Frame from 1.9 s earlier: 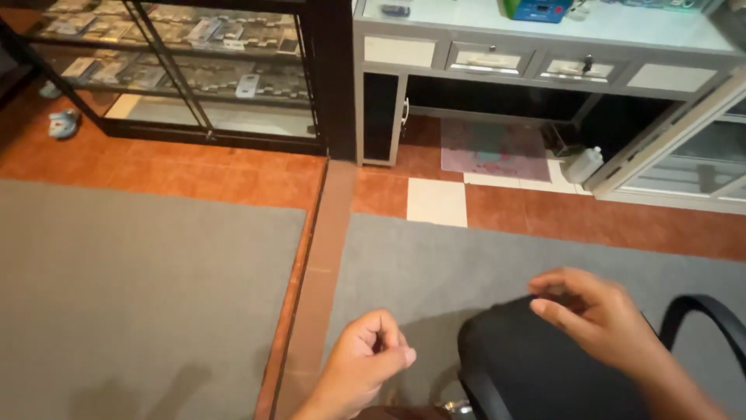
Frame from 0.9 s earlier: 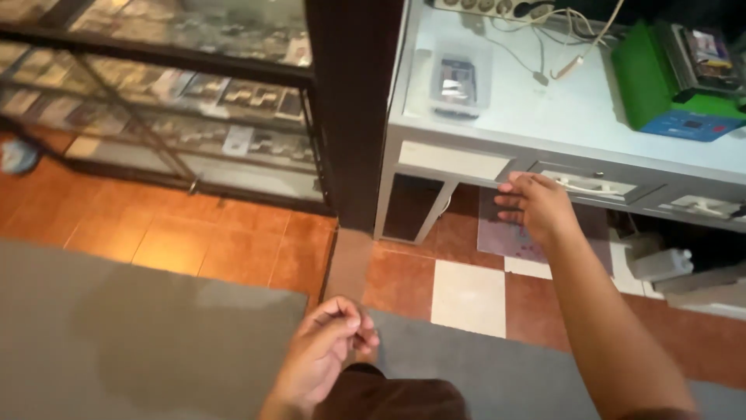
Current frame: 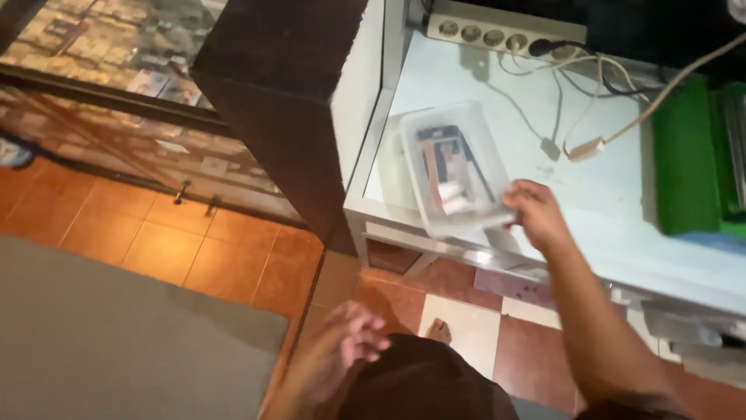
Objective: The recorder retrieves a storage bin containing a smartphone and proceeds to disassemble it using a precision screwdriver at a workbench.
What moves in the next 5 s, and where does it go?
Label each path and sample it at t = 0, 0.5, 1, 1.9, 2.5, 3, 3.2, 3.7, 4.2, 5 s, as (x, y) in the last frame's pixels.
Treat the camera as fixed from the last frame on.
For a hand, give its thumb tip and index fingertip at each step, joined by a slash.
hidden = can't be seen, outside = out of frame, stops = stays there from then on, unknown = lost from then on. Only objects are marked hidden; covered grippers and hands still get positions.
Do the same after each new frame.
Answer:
clear plastic bin holding a phone frame: (455, 170) (581, 219) (673, 223) (719, 221) (695, 217) (731, 241) (701, 255) (701, 254) (718, 249) (672, 236)
clear plastic lid: (455, 165) (588, 211) (691, 220) outside outside outside (742, 240) (742, 242) (733, 245) (683, 234)
left hand: (351, 314)/(364, 319) (467, 242)/(546, 294) (510, 250)/(584, 288) (533, 270)/(606, 282) (547, 242)/(622, 268) (554, 260)/(611, 279) (540, 258)/(587, 272) (547, 277)/(583, 281) (578, 297)/(585, 259) (576, 280)/(580, 231)
right hand: (507, 199)/(506, 199) (639, 229)/(644, 227) (631, 208)/(639, 180) (612, 193)/(642, 207) outside (626, 182)/(632, 204) (615, 183)/(626, 212) (615, 186)/(626, 194) (599, 195)/(634, 215) (616, 341)/(613, 314)

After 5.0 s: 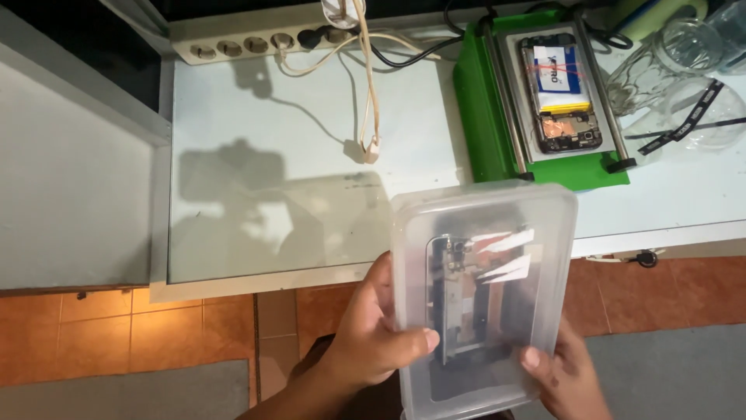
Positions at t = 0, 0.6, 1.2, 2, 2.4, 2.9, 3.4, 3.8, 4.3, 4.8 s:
clear plastic bin holding a phone frame: (478, 297) (492, 304) (452, 268) (406, 282) (448, 305) outside outside outside outside outside
clear plastic lid: (483, 301) (501, 313) (450, 265) (407, 280) (448, 305) outside outside outside outside outside
opened phone with red rubber band: (559, 92) (559, 92) (559, 92) (581, 129) outside outside outside hidden hidden hidden
left hand: (427, 336)/(431, 254) (426, 353)/(434, 249) (407, 328)/(411, 256) (365, 335)/(367, 275) (397, 349)/(406, 286) outside outside outside outside outside
right hand: (526, 345)/(524, 299) (521, 361)/(540, 308) (527, 267)/(522, 253) (543, 153)/(606, 127) (635, 292)/(718, 243) outside unknown

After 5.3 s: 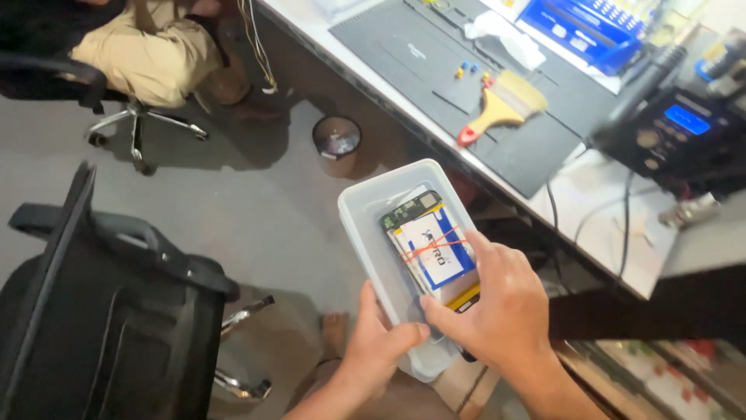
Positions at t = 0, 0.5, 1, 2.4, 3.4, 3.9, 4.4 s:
clear plastic bin holding a phone frame: (414, 268) (374, 112) outside outside outside outside outside
clear plastic lid: (414, 266) (367, 90) outside outside outside outside outside
opened phone with red rubber band: (438, 259) (374, 85) outside outside outside outside outside
left hand: (418, 328)/(400, 273) (370, 153)/(361, 123) outside outside unknown
right hand: (429, 298)/(472, 230) (366, 109)/(401, 72) (429, 8)/(415, 8) outside outside outside outside

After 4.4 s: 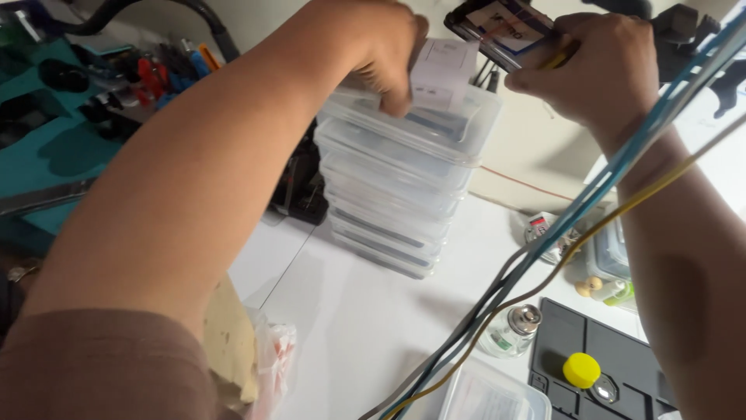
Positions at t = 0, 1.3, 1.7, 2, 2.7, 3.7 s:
clear plastic bin with small phone parts: (495, 399) (495, 399) (495, 399) (465, 411) outside outside
clear plastic lid: (498, 397) (498, 397) (498, 397) (469, 409) outside outside
white printed paper sheet: (495, 405) (495, 405) (495, 405) outside outside outside
left hand: (378, 106)/(396, 51) (479, 203)/(447, 195) outside/(404, 399) outside outside (398, 405)/(392, 403)
right hand: (518, 83)/(555, 41) (544, 254)/(558, 227) outside outside outside outside

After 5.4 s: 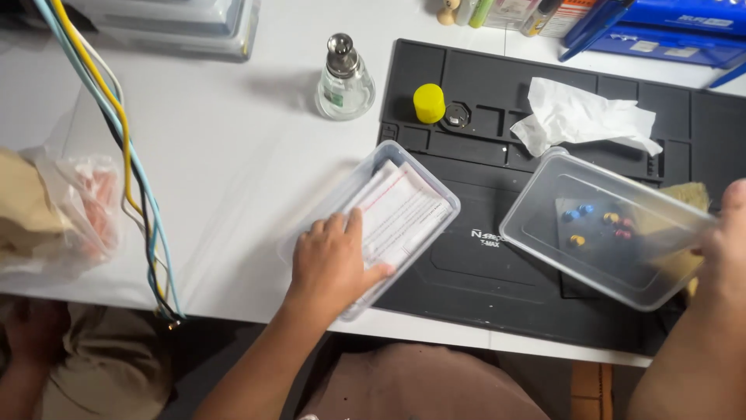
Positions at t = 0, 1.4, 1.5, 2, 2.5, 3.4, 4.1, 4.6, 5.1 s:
clear plastic bin with small phone parts: (373, 228) (375, 227) (375, 227) (375, 227) (375, 227) (361, 238) (412, 229) stops
white printed paper sheet: (390, 216) (483, 275) (483, 274) (493, 281) (507, 283) (503, 289) stops
red phone back cover with pink inside: hidden (394, 245) (393, 248) (491, 150) (538, 172) stops
opened phone with green battery sticker: hidden (353, 272) (353, 272) (353, 272) (356, 266) (515, 215) (641, 220) (591, 206) (554, 159)
left hand: (386, 261)/(358, 207) (490, 315)/(487, 311) (488, 308)/(487, 299) (479, 323)/(478, 320) (473, 306)/(469, 293) (434, 257)/(394, 169) (494, 214)/(528, 202) (462, 227)/(499, 185) (444, 194)/(487, 168)

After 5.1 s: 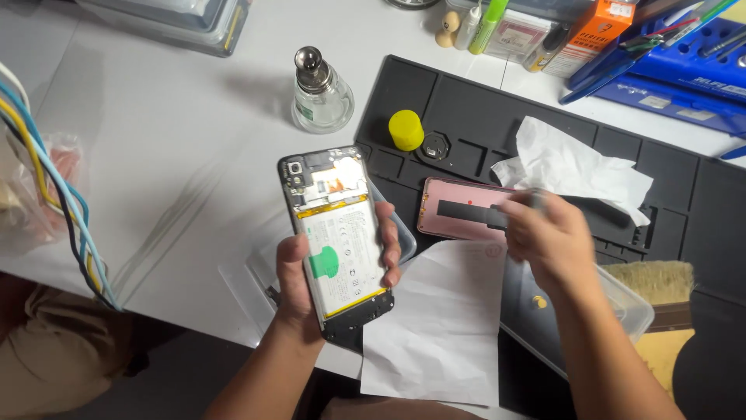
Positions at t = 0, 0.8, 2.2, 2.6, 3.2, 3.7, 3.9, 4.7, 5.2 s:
opened phone with green battery sticker: (337, 245) (288, 218) (427, 337) (436, 347) (470, 334) (489, 361) (495, 368) (489, 372) (480, 372)
black precision screwdriver: (530, 208) (444, 153) (505, 364) (516, 383) (556, 394) (556, 387) (554, 386) (545, 381) (529, 401)
left hand: (295, 238)/(385, 208) (277, 233)/(369, 223) (398, 343)/(440, 307) (393, 350)/(456, 320) (407, 311)/(490, 296) (418, 356)/(506, 318) (424, 359)/(507, 319) (424, 363)/(505, 321) (445, 377)/(496, 327)
right hand: (515, 210)/(510, 202) (445, 162)/(458, 158) (499, 372)/(501, 346) (512, 395)/(518, 362) (543, 405)/(569, 378) (547, 399)/(572, 378) (547, 401)/(571, 378) (544, 397)/(563, 376) outside/(549, 393)

